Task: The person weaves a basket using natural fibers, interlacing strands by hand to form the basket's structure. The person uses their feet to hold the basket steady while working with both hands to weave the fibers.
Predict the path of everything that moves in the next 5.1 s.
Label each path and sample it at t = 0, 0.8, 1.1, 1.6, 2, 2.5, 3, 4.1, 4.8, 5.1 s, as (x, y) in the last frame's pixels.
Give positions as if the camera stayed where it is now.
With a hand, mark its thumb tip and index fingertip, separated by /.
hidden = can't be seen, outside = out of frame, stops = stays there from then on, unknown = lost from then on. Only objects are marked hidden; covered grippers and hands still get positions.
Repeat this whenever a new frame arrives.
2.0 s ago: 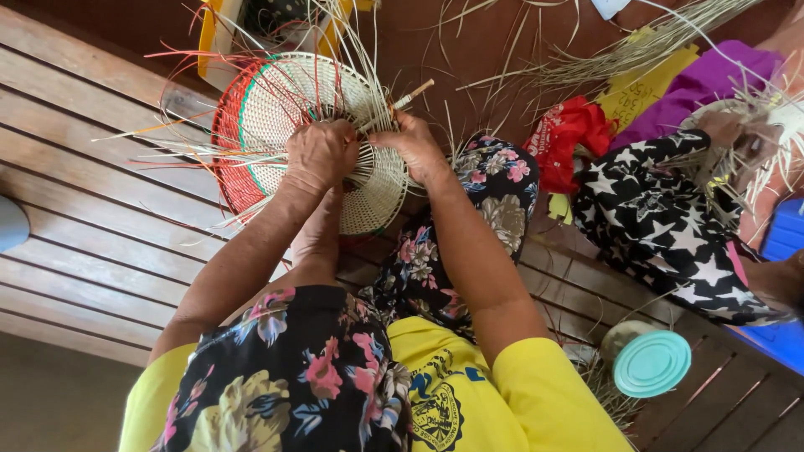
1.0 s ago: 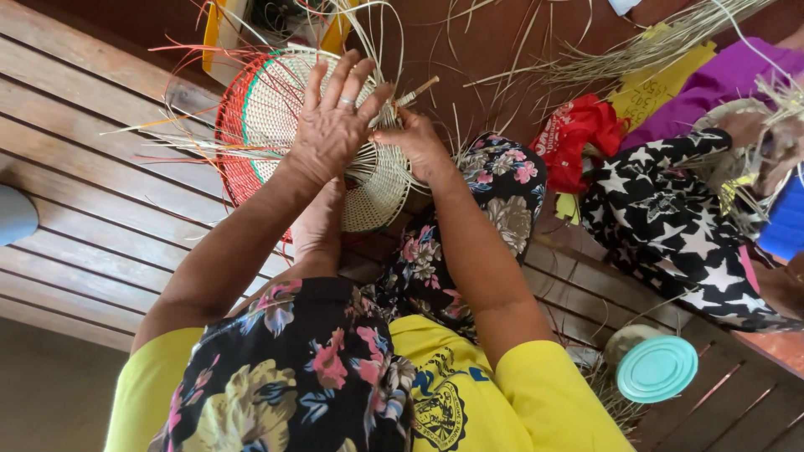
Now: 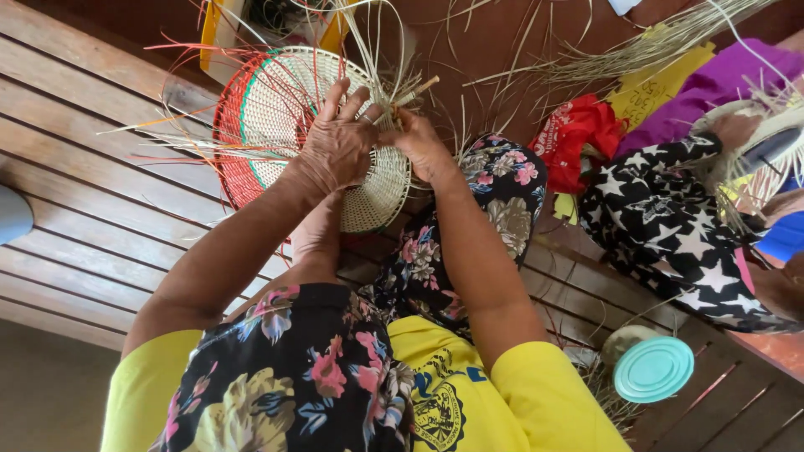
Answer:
bunch of pale weaving strands: (381, 69) (377, 73) (377, 73) (377, 73) (377, 73) (388, 67) (391, 71) (395, 72) (376, 73) (400, 73)
left hand: (381, 141)/(378, 141) (280, 153)/(268, 151) (267, 160)/(262, 156) (283, 197)/(283, 195) (359, 133)/(357, 129) (381, 126)/(367, 124) (380, 124)/(373, 127) (382, 136)/(378, 109) (374, 128)/(373, 125) (391, 121)/(377, 103)
right hand: (363, 139)/(386, 103) (395, 131)/(403, 118) (400, 130)/(406, 115) (401, 128)/(402, 114) (406, 169)/(406, 136) (409, 130)/(397, 114) (390, 133)/(406, 134) (383, 134)/(387, 125) (382, 136)/(392, 127) (385, 126)/(388, 121)

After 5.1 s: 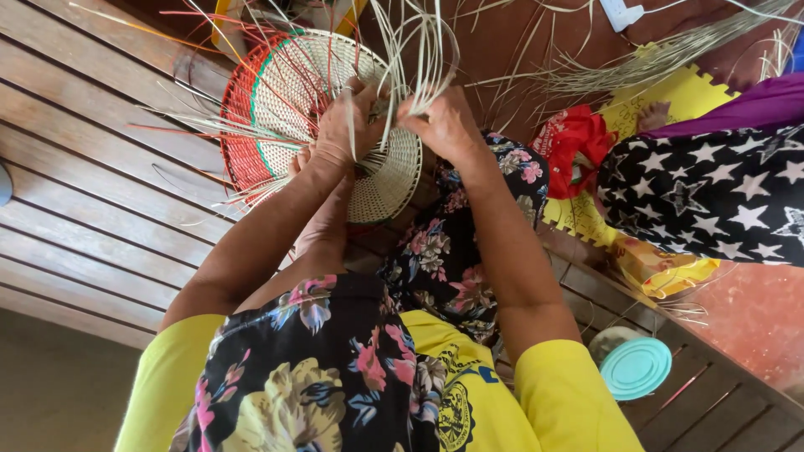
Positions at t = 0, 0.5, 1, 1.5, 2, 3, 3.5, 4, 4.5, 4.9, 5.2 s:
bunch of pale weaving strands: (415, 63) (400, 60) (390, 61) (399, 71) (395, 65) (401, 68) (403, 73) (396, 65) (408, 64) (398, 63) (394, 59)
left hand: (401, 111)/(387, 92) (387, 114)/(381, 107) (393, 118)/(384, 107) (389, 117)/(378, 109) (384, 119)/(386, 108) (387, 112)/(373, 117) (391, 116)/(383, 112) (386, 112)/(384, 108) (395, 114)/(393, 94) (392, 109)/(393, 97) (384, 117)/(390, 105)
right hand: (396, 115)/(399, 111) (398, 95)/(426, 108) (388, 100)/(414, 106) (399, 138)/(400, 130) (400, 121)/(395, 115) (405, 118)/(406, 111) (397, 134)/(399, 131) (394, 115)/(397, 113) (408, 113)/(406, 111) (401, 105)/(406, 106) (395, 89)/(412, 85)

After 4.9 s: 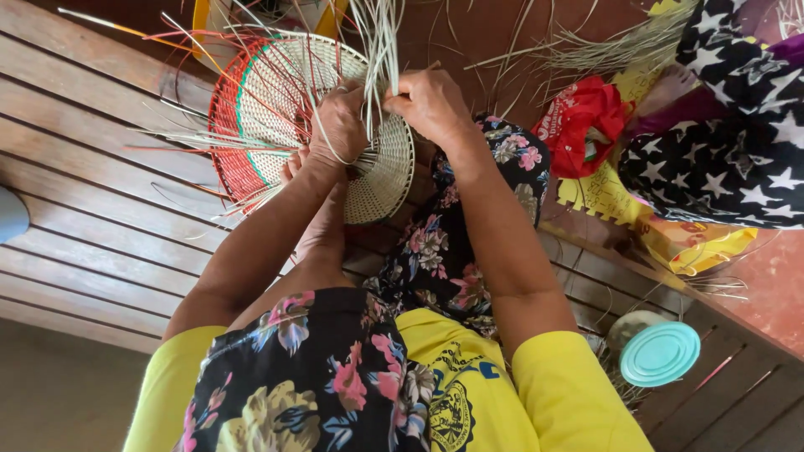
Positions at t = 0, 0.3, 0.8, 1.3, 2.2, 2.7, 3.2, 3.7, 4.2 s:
bunch of pale weaving strands: (382, 56) (378, 52) (386, 60) (390, 58) (395, 59) (382, 57) (390, 61) (364, 55) (366, 46)
left hand: (379, 106)/(379, 93) (371, 115)/(376, 102) (377, 110)/(372, 101) (371, 112)/(377, 97) (376, 100)/(379, 92) (370, 109)/(370, 103) (370, 117)/(369, 112) (384, 73)/(374, 79) (382, 66)/(385, 44)
right hand: (387, 100)/(393, 101) (381, 84)/(398, 78) (387, 117)/(394, 112) (391, 101)/(394, 102) (394, 122)/(398, 120) (403, 113)/(395, 107) (396, 116)/(399, 116) (374, 140)/(380, 110) (356, 120)/(364, 99)

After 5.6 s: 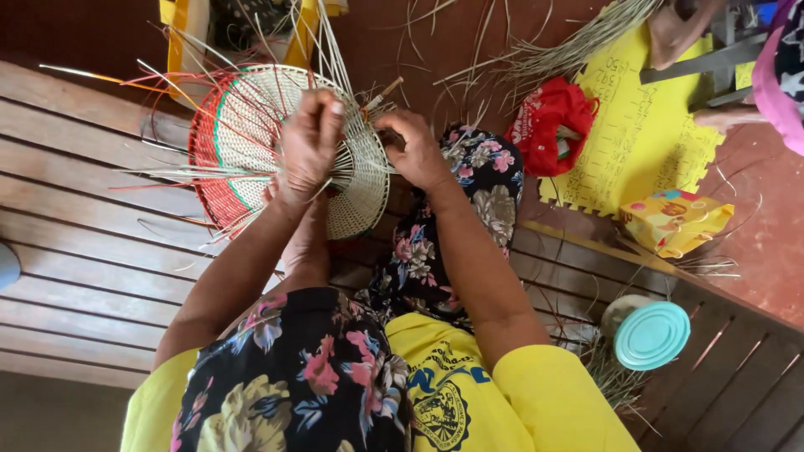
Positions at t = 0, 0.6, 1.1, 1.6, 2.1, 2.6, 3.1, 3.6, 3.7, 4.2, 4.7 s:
bunch of pale weaving strands: (335, 75) (313, 48) stops
left hand: (337, 104)/(338, 107) (369, 135)/(363, 82) (378, 153)/(353, 83) (387, 209)/(394, 176) (377, 209)/(393, 175) (379, 170)/(390, 154) (388, 92)/(362, 100) (395, 98)/(358, 90) (377, 91)/(348, 94) (355, 115)/(347, 118) (363, 132)/(355, 133)
right hand: (387, 145)/(374, 120) (371, 116)/(366, 115) outside (372, 119)/(364, 111) (368, 112)/(372, 112) (365, 113)/(369, 114) (353, 117)/(379, 124) (365, 120)/(367, 125) (361, 121)/(360, 116) (365, 120)/(363, 118) (366, 126)/(359, 121)

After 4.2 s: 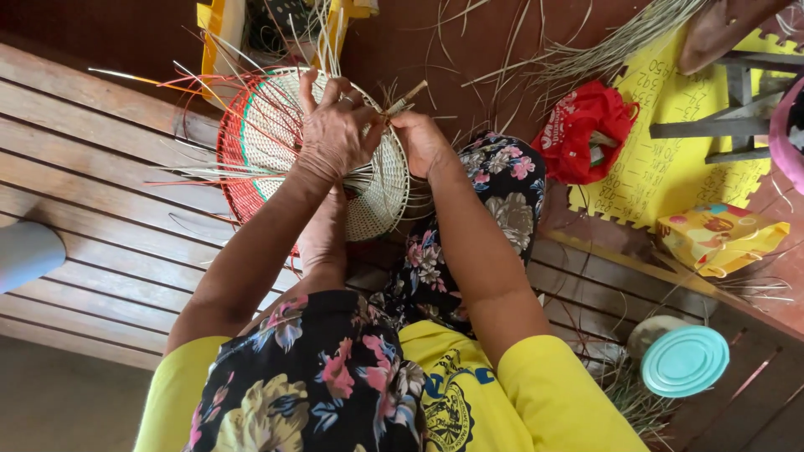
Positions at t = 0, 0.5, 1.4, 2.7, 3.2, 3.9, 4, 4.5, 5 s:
left hand: (379, 119)/(371, 122) (386, 136)/(379, 137) (392, 136)/(382, 132) (436, 116)/(442, 112) (389, 120)/(387, 106) (413, 90)/(382, 120) (416, 89)/(368, 131) (368, 98)/(369, 95) (390, 131)/(379, 124)

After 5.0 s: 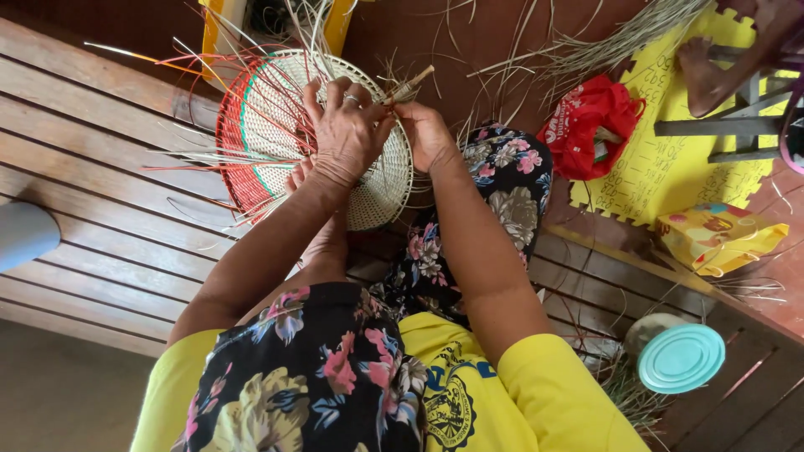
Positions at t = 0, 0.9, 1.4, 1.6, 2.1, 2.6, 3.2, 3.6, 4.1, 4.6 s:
left hand: (396, 118)/(385, 111) (389, 115)/(375, 110) (386, 105)/(379, 118) (390, 75)/(388, 97) (425, 77)/(444, 36) (390, 97)/(385, 98) (409, 78)/(389, 98) (400, 77)/(393, 67) (395, 106)/(380, 98) (392, 105)/(386, 111)
right hand: (392, 108)/(389, 106) (390, 109)/(386, 107) (389, 114)/(390, 109) (390, 119)/(392, 109) (395, 98)/(407, 117) (394, 102)/(394, 98) (396, 113)/(401, 117) (388, 111)/(392, 113) (393, 110)/(396, 109) (377, 114)/(376, 111)

